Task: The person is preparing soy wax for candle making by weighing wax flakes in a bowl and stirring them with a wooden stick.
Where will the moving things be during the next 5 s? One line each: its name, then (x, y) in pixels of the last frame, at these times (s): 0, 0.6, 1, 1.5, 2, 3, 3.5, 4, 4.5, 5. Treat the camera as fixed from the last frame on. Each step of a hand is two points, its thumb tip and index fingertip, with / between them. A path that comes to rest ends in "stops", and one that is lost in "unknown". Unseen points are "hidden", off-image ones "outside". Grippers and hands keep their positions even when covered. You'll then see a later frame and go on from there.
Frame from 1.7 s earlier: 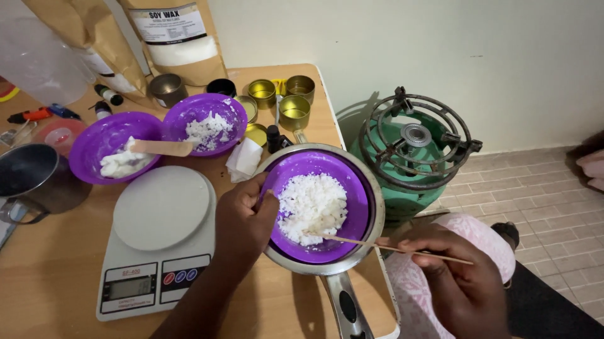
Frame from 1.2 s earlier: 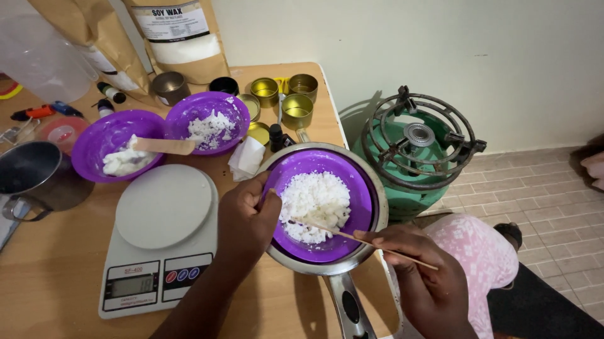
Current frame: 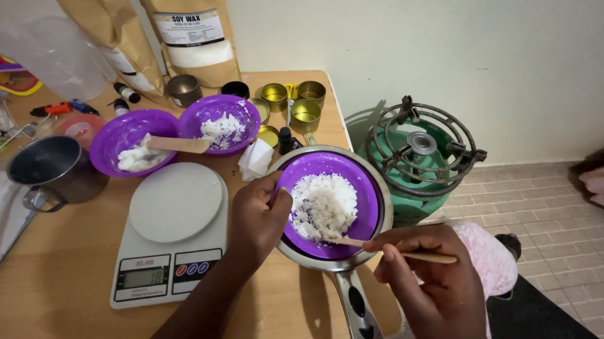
flat wooden stirring stick: (390, 250) (386, 229) (389, 219) (427, 218) (395, 213) (418, 221) (395, 234) (435, 227) (395, 229) (376, 255)
left hand: (283, 191)/(299, 197) (282, 192)/(281, 210) (284, 191)/(280, 211) (286, 191)/(287, 209) (284, 191)/(292, 202) (285, 193)/(294, 200) (285, 192)/(291, 205) (285, 191)/(302, 195) (286, 189)/(300, 192) (284, 189)/(300, 185)
right hand: (391, 247)/(397, 254) (388, 232)/(398, 230) (391, 222)/(400, 218) (445, 215)/(454, 219) (416, 216)/(424, 215) (441, 225)/(443, 227) (412, 239)/(420, 241) (458, 233)/(457, 236) (412, 236)/(396, 229) (388, 266)/(372, 253)

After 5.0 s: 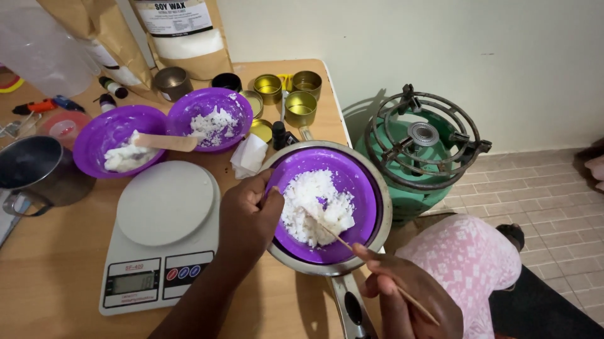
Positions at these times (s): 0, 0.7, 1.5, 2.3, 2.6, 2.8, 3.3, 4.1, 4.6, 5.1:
flat wooden stirring stick: (371, 265) (403, 240) (335, 262) (381, 264) (371, 267) (372, 263) (406, 248) (361, 240) (408, 215) (363, 220)
left hand: (274, 191)/(292, 185) (275, 190)/(291, 193) (275, 192)/(289, 199) (276, 191)/(290, 196) (274, 191)/(290, 193) (275, 192)/(284, 201) (275, 193)/(276, 210) (274, 197)/(282, 209) (272, 195)/(284, 201) (275, 191)/(281, 186)
right hand: (384, 278)/(367, 262) (423, 251)/(405, 234) (338, 306)/(336, 292) (421, 295)/(395, 273) (401, 281)/(377, 265) (394, 278)/(371, 266) (438, 260)/(417, 245) (380, 242)/(353, 233) (430, 219)/(412, 216) (378, 232)/(358, 223)

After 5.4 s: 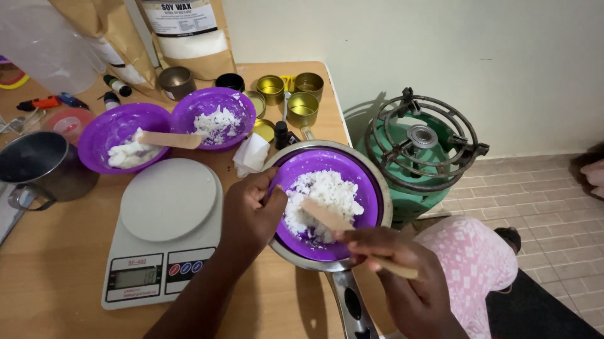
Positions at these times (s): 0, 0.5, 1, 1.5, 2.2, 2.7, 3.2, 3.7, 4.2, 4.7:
flat wooden stirring stick: (359, 237) (388, 249) (392, 210) (366, 237) (418, 248) (385, 229) (350, 264) (387, 263) (354, 254) (350, 258)
left hand: (280, 189)/(281, 199) (280, 189)/(288, 178) (280, 189)/(283, 205) (279, 190)/(281, 204) (280, 189)/(285, 202) (281, 189)/(284, 205) (280, 188)/(286, 202) (280, 189)/(292, 192) (281, 191)/(278, 208) (277, 183)/(266, 202)
right hand: (373, 256)/(348, 245) (407, 267)/(386, 253) (413, 224)/(398, 213) (383, 255)/(365, 245) (438, 272)/(415, 244) (399, 239)/(380, 226) (351, 280)/(338, 258) (403, 266)/(382, 256) (366, 297)/(341, 267) (359, 324)/(356, 288)

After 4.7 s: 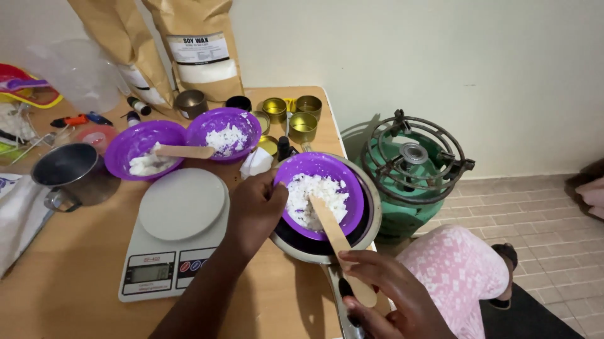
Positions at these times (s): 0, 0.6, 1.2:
flat wooden stirring stick: (341, 249) (350, 254) (364, 256)
left hand: (279, 187)/(268, 202) (257, 195)/(255, 176) (248, 258)/(252, 237)
right hand: (347, 301)/(345, 271) (366, 300)/(366, 263) (406, 301)/(400, 274)

